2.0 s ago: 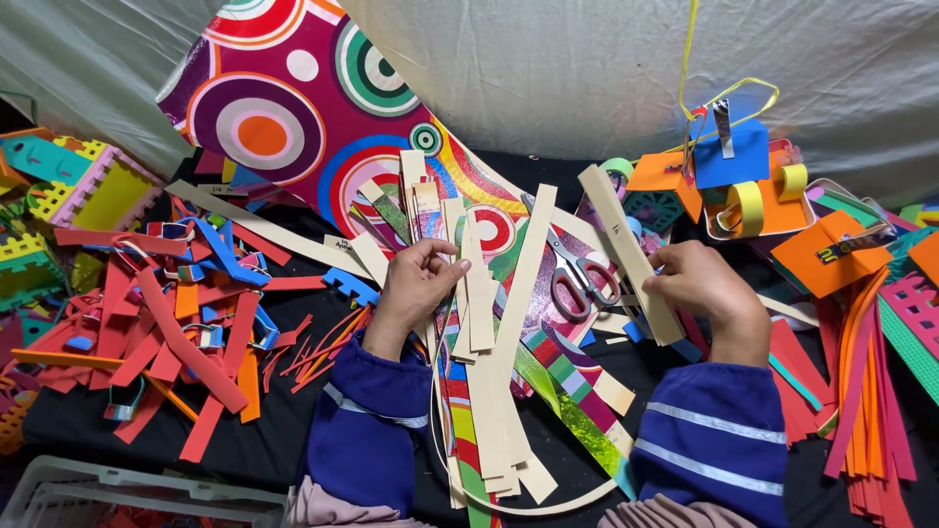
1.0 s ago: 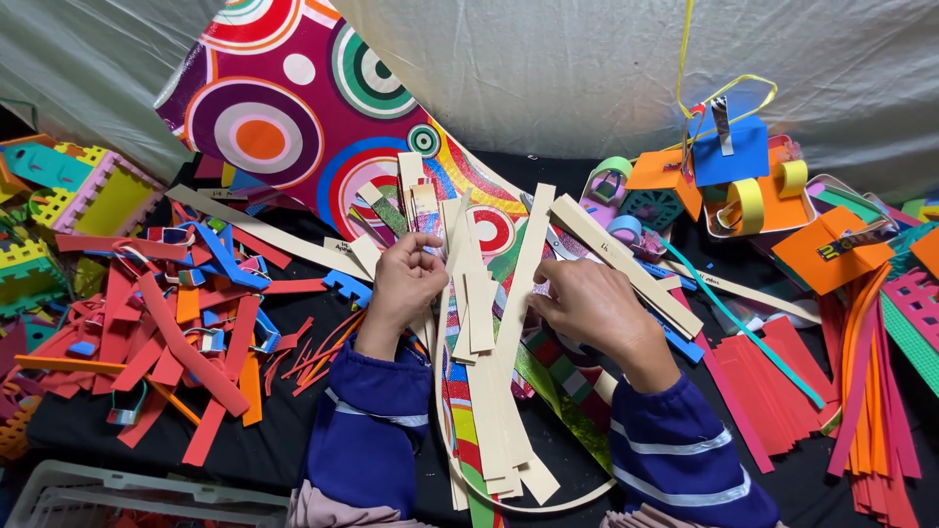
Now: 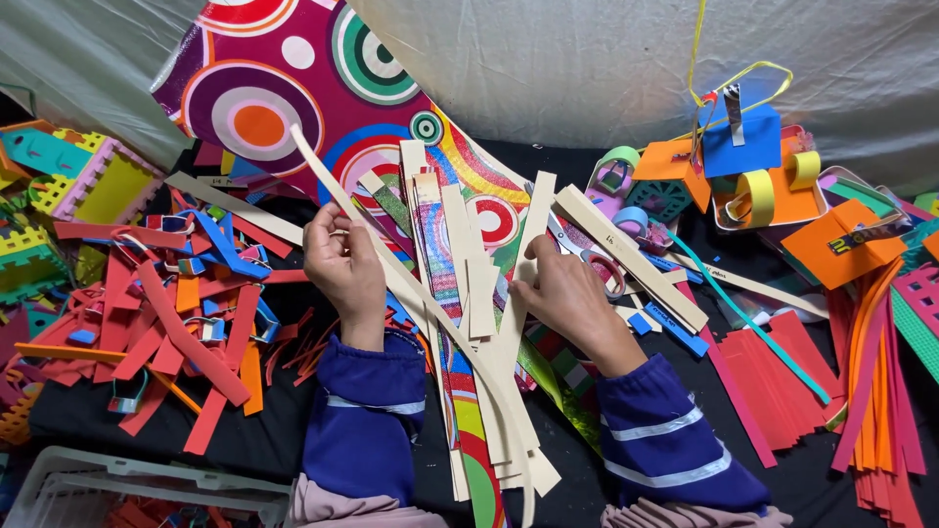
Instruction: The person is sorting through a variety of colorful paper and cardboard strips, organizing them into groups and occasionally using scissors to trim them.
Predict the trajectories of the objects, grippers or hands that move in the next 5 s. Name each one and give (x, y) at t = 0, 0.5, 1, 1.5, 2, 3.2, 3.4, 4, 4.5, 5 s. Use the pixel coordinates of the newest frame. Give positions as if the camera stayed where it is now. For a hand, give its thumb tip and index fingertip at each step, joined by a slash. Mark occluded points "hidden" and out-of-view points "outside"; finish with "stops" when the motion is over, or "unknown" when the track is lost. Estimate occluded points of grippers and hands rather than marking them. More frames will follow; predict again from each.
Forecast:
long wide cream strip: (518, 286) (540, 247) (552, 255) (521, 261) (526, 257) (519, 272) (519, 271) (500, 278) (448, 261) (412, 278)
thin curved cream strip: (437, 315) (467, 357) (467, 357) (467, 357) (467, 357) hidden hidden hidden hidden hidden
short cream card piece: (481, 299) (481, 299) (481, 299) (474, 278) (483, 277) hidden hidden hidden hidden hidden
left hand: (355, 227)/(337, 206) (457, 246)/(456, 230) (496, 310)/(470, 250) (482, 295)/(460, 232) (492, 300)/(466, 228) (453, 245)/(433, 206) (438, 224)/(446, 216) (467, 230)/(453, 215) (431, 219)/(433, 214) (394, 214)/(390, 212)
right hand: (517, 285)/(528, 257) (538, 258)/(563, 202) (554, 237)/(565, 195) (525, 253)/(529, 219) (534, 247)/(538, 215) (521, 265)/(516, 233) (523, 263)/(519, 233) (499, 274)/(499, 245) (528, 259)/(521, 240) (518, 298)/(493, 283)

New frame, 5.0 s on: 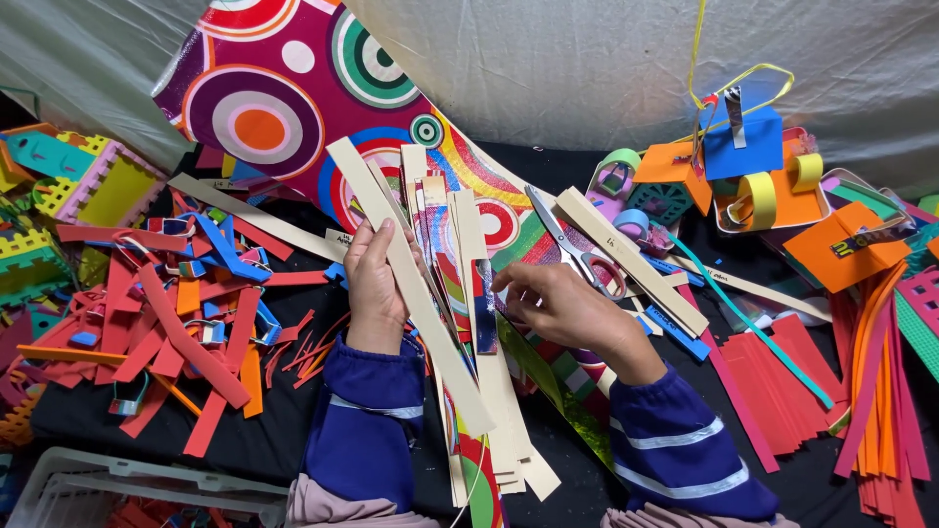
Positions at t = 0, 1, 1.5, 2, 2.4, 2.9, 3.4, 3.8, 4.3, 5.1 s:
long wide cream strip: (411, 282) (433, 292) (440, 297) (418, 270) (409, 270) (406, 263) (407, 260) (429, 229) (444, 176) (468, 143)
short cream card piece: hidden (476, 301) (480, 306) (494, 318) (489, 340) (481, 338) (483, 345) (484, 308) (493, 293) (500, 292)
short blue patterned card piece: (484, 307) hidden hidden (474, 327) (475, 355) hidden hidden hidden hidden (503, 260)
left hand: (392, 218)/(389, 216) (421, 232)/(425, 227) (435, 236)/(440, 232) (390, 218)/(395, 207) (379, 220)/(383, 207) (377, 224)/(377, 208) (368, 227)/(367, 211) (428, 229)/(444, 218) (467, 237)/(486, 227) (487, 251)/(513, 240)
right hand: (516, 302)/(491, 288) (474, 306)/(488, 250) (472, 320)/(473, 252) (488, 311)/(484, 276) (478, 331)/(460, 313) (468, 323)/(453, 306) (467, 321)/(448, 297) (476, 294)/(457, 270) (484, 279)/(467, 260) (499, 283)/(482, 272)

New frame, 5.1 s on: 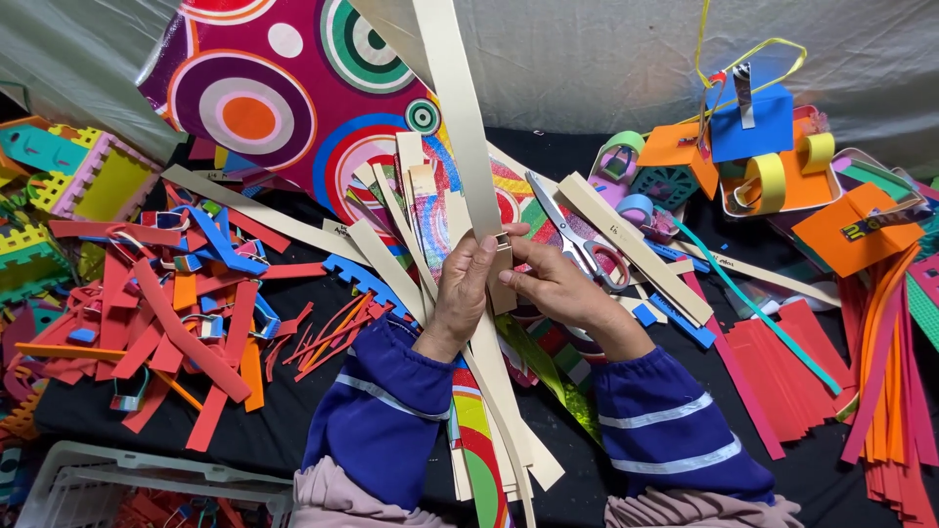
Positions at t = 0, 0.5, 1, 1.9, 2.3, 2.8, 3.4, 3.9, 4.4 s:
stack of cream strips marked 16: (635, 249) (635, 249) (635, 249) (628, 240) (632, 231) (645, 130) (665, 134) (743, 140) (660, 137)
long wide cream strip: (465, 125) (488, 117) (520, 118) (497, 115) (502, 113) (591, 119) (640, 111) (728, 107) hidden
short cream card piece: (500, 279) (507, 266) (513, 264) (501, 256) (500, 256) (529, 279) (546, 291) (537, 299) (519, 311)
short blue patterned card piece: (502, 246) (507, 246) (513, 242) (501, 234) (501, 234) hidden hidden hidden (538, 268)
left hand: (487, 236)/(513, 225) (518, 265)/(529, 235) (521, 270)/(533, 258) (506, 267)/(516, 242) (507, 266)/(518, 242) (531, 298)/(552, 278) (541, 297)/(564, 287) (548, 313)/(564, 256) (513, 280)/(514, 219)
right hand: (499, 269)/(482, 259) (518, 272)/(515, 257) (525, 238)/(525, 227) (653, 258)/(653, 239) (651, 253)/(647, 239) (620, 179)/(618, 158) (635, 176)/(644, 151) (692, 179)/(730, 161) (650, 200)/(668, 161)

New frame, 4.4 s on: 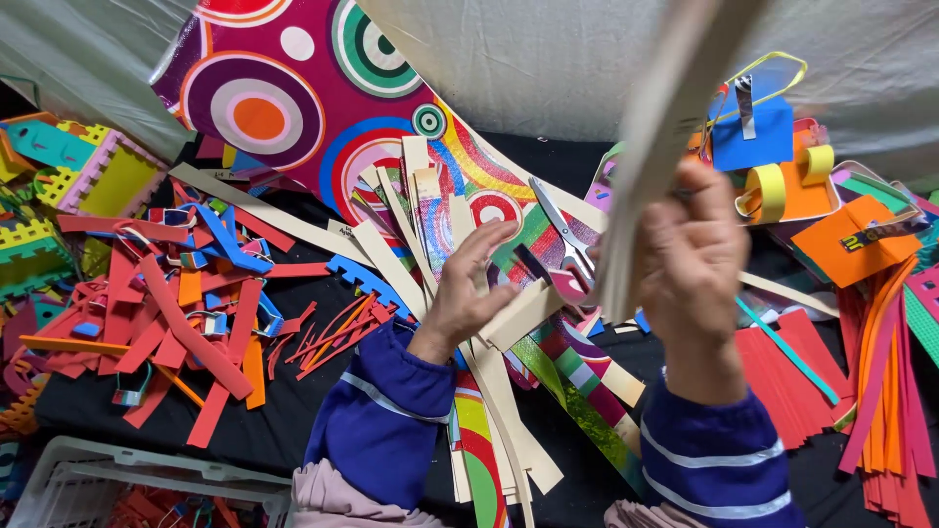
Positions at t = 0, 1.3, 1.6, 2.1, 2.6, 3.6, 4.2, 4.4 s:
stack of cream strips marked 16: (663, 147) (561, 320) (572, 321) (528, 295) (522, 293) (523, 304) (417, 256) (581, 224)
left hand: (515, 285)/(518, 225) (619, 331)/(604, 273) (599, 285)/(608, 260) (570, 283)/(545, 265) (557, 267)/(538, 268) (573, 303)/(538, 295) (338, 255)/(405, 272) (610, 348)/(568, 288)
right hand: (653, 208)/(671, 170) (562, 381)/(591, 325) (585, 378)/(586, 331) (514, 347)/(531, 279) (506, 322)/(520, 267) (531, 312)/(524, 286) (494, 284)/(459, 262) (601, 219)/(579, 201)

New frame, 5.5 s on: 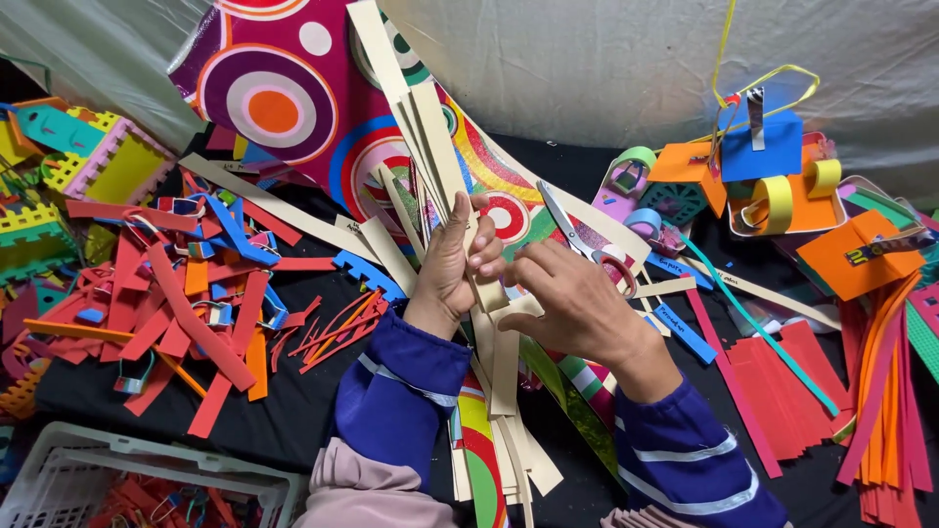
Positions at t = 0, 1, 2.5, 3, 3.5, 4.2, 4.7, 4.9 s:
stack of cream strips marked 16: (452, 198) (439, 197) (544, 293) (469, 268) (473, 275) (460, 286) (465, 293) (464, 298)
scissors with red and gray handles: (580, 246) (580, 246) hidden (578, 243) (589, 242) (622, 246) (579, 235) (572, 234)
left hand: (461, 195)/(489, 198) (459, 197)/(486, 215) (583, 272)/(600, 255) (489, 214)/(501, 217) (498, 224)/(507, 205) (469, 232)/(482, 227) (487, 242)/(502, 233) (493, 244)/(509, 237)
right hand: (499, 321)/(505, 282) (497, 304)/(510, 316) (567, 244)/(584, 195) (585, 279)/(597, 268) (605, 277)/(602, 246) (651, 318)/(626, 237) (593, 306)/(585, 231) (588, 306)/(581, 231)

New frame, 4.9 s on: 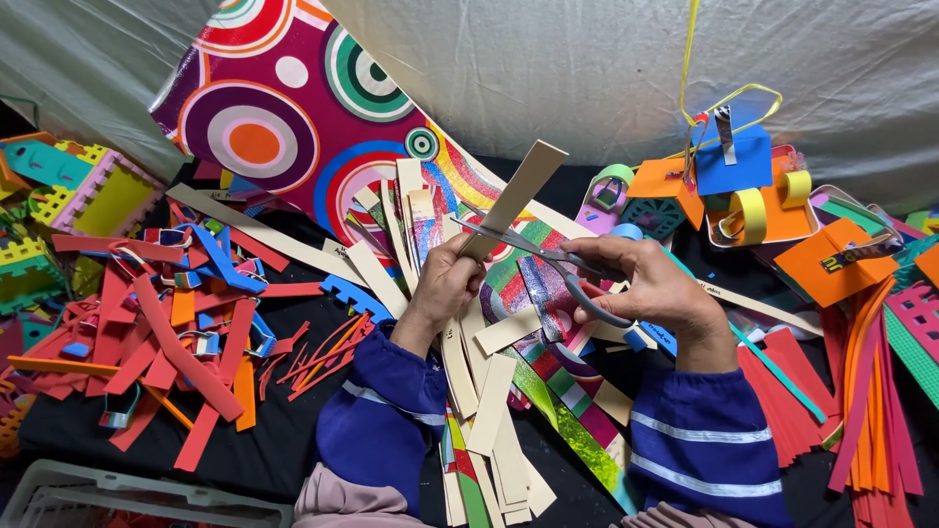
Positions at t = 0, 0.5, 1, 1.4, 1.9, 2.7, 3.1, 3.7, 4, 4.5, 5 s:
stack of cream strips marked 16: (452, 320) (454, 318) (454, 318) (452, 321) (434, 325) (431, 296) stops
short cream card piece: (508, 330) (508, 330) (508, 330) (508, 330) (508, 330) (508, 330) (508, 330) (508, 330) (506, 347) (500, 350) (509, 338)
scissors with red and gray handles: (549, 255) (547, 254) (543, 253) (540, 256) (527, 265) (539, 207) (554, 251) stops
small cream offcut: hidden hidden hidden hidden (495, 175) (495, 175) (496, 183) (521, 272) (514, 289) (500, 318) hidden
left hand: (479, 265)/(494, 257) (483, 267)/(500, 258) (479, 268)/(496, 261) (476, 270)/(493, 264) (468, 276)/(479, 271) (423, 239)/(428, 219) (424, 238)/(424, 227) (425, 232)/(427, 227) (423, 229)/(428, 222) (414, 221)/(426, 222) (407, 219)/(425, 215)
right hand: (573, 323)/(563, 250) (568, 313)/(560, 250) (562, 313)/(556, 252) (560, 312)/(551, 255) (539, 311)/(531, 264) (536, 247)/(545, 242) (517, 232)/(497, 196) (523, 295)/(530, 260) (533, 290)/(515, 272) (536, 330)/(504, 315) (536, 343)/(512, 328)

